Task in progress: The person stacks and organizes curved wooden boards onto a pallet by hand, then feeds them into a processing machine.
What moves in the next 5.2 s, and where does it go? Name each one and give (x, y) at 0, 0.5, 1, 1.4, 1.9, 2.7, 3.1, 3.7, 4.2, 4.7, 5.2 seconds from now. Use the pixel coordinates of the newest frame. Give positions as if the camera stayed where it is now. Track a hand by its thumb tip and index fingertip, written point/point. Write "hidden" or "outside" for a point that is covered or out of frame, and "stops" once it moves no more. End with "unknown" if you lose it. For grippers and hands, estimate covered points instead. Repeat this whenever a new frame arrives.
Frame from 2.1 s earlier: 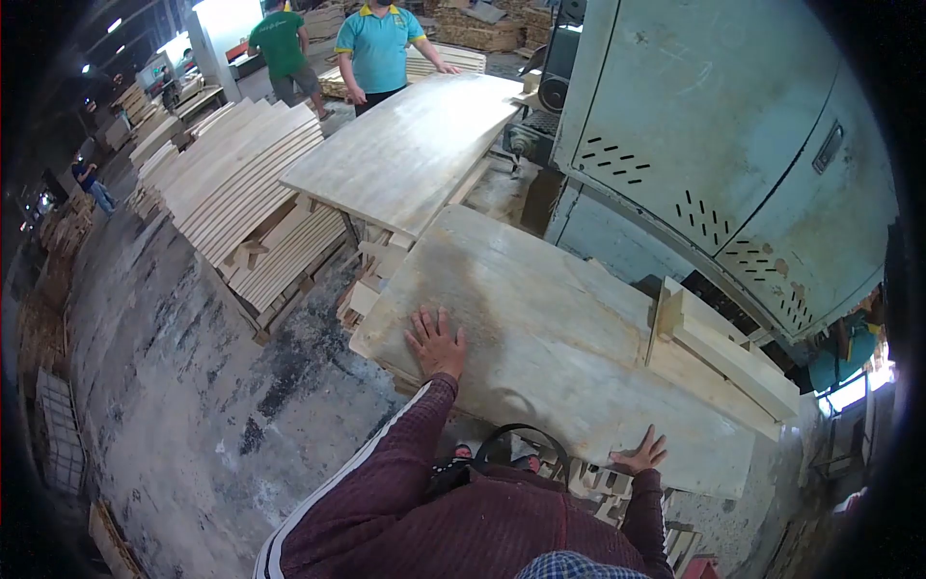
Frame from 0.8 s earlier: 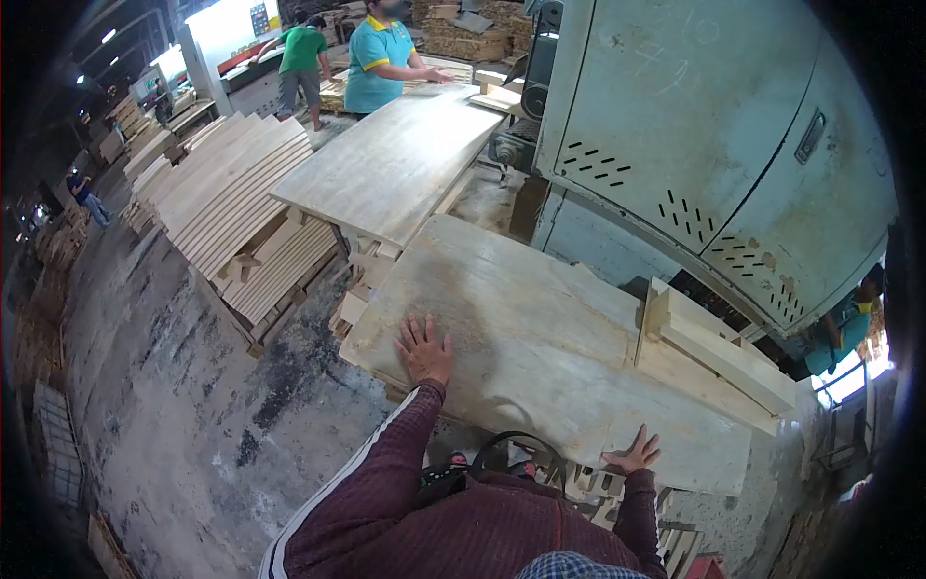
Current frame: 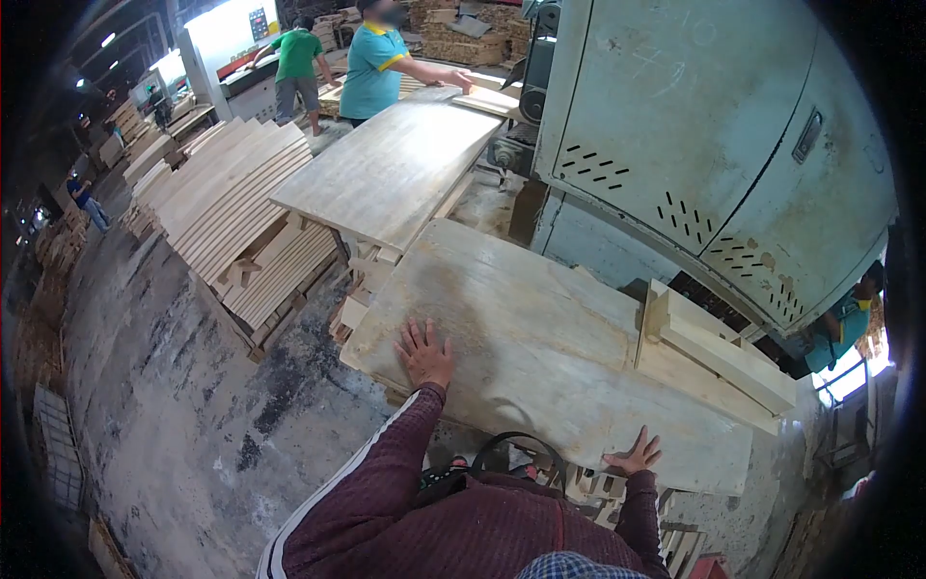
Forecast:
wooden jig with support blocks: (488, 101) (488, 101) (488, 101) (488, 101) (488, 101) (488, 101) (475, 209) (642, 407) (668, 423) (659, 418) (650, 414)

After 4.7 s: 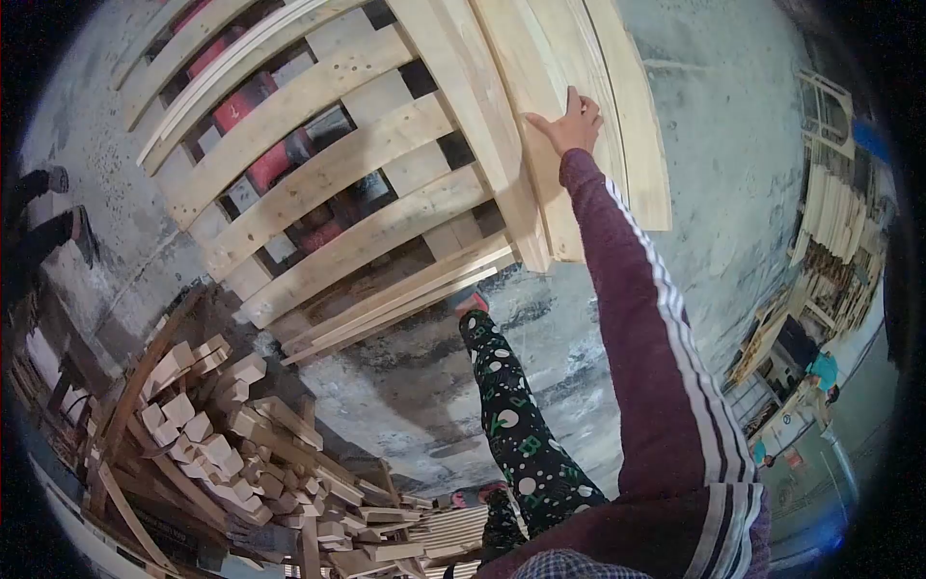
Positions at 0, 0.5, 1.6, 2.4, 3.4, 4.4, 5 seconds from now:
curved wooden board: (557, 101) (556, 180) outside outside outside outside outside
left hand: (219, 576)/(209, 577) outside outside outside outside outside outside
right hand: (528, 121)/(575, 88) (565, 234)/(603, 181) outside outside outside unknown

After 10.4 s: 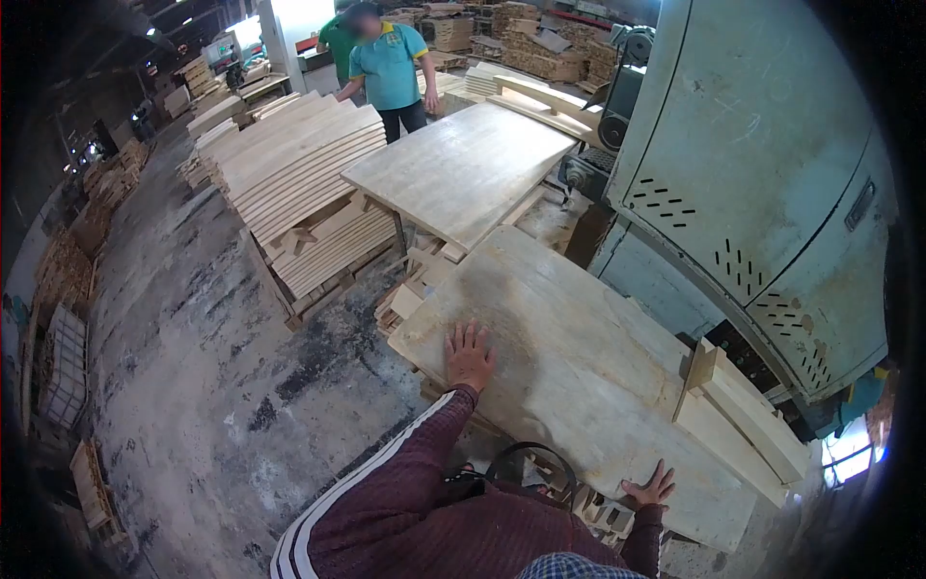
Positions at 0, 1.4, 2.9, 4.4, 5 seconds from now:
wooden jig with support blocks: (547, 113) (547, 113) (547, 113) (547, 113) (597, 209)
left hand: (492, 349)/(483, 328) (492, 348)/(482, 327) (491, 348)/(483, 326) (498, 342)/(487, 312) (525, 242)/(515, 219)

